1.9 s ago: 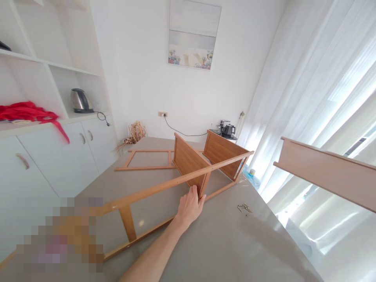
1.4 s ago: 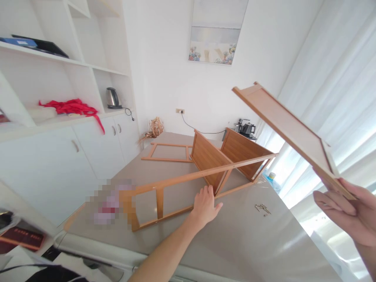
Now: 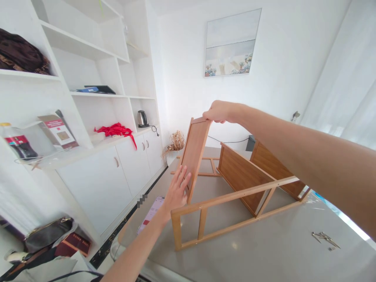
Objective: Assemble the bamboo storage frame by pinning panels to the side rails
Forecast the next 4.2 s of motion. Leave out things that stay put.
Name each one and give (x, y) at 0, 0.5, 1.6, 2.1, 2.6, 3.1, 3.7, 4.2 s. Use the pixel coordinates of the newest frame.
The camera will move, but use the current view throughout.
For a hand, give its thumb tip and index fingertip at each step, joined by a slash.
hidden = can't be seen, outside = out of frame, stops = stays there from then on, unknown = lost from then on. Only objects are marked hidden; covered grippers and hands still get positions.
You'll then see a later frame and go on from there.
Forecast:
bamboo shelf panel: (193, 157) (184, 158) (196, 180) (197, 184) (196, 182) (192, 181) (188, 181) (189, 178)
left hand: (189, 190)/(191, 175) (189, 180)/(185, 165) (196, 219)/(194, 215) (200, 220)/(207, 190) (196, 214)/(207, 192) (196, 213)/(207, 193) (199, 209)/(210, 202) (200, 211)/(207, 209)
right hand: (205, 121)/(209, 123) (176, 152)/(188, 155) (191, 176)/(198, 181) unknown

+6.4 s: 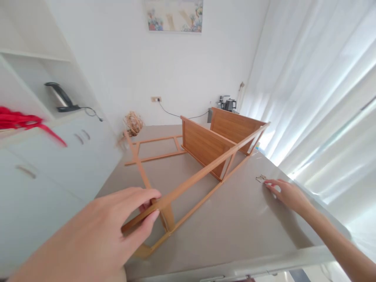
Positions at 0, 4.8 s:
right hand: (268, 186)/(266, 184) (175, 214)/(162, 214)

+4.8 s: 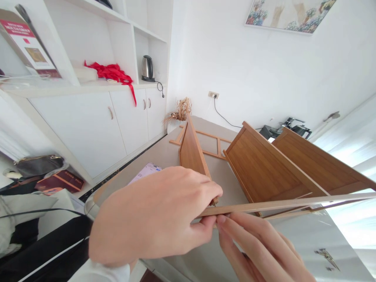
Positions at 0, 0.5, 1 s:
bamboo shelf panel: (193, 155) (198, 155) (204, 154)
left hand: (206, 213)/(202, 219) (208, 214)/(205, 224) (210, 216)/(211, 215)
right hand: (232, 229)/(222, 221) (229, 230)/(223, 214) (233, 223)/(221, 206)

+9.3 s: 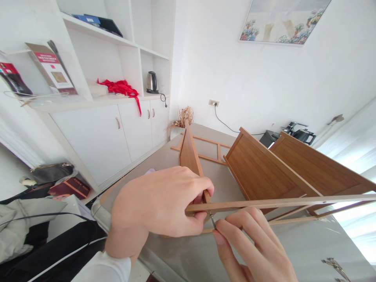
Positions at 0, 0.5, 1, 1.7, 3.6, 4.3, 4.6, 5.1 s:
right hand: (225, 231)/(218, 235) (219, 230)/(216, 238) (221, 237)/(216, 250) (221, 226)/(219, 239) (219, 234)/(214, 248) (223, 226)/(220, 239) (220, 225)/(219, 241) (215, 233)/(214, 248)

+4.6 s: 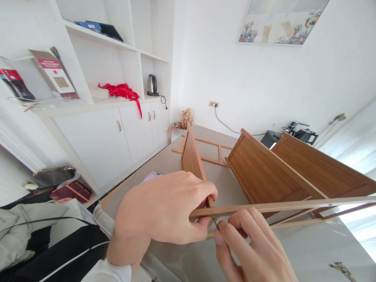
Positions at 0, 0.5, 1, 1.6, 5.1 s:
right hand: (225, 231)/(225, 247) (220, 239)/(220, 255) (224, 234)/(229, 253) (220, 235)/(223, 257) (217, 236)/(218, 254)

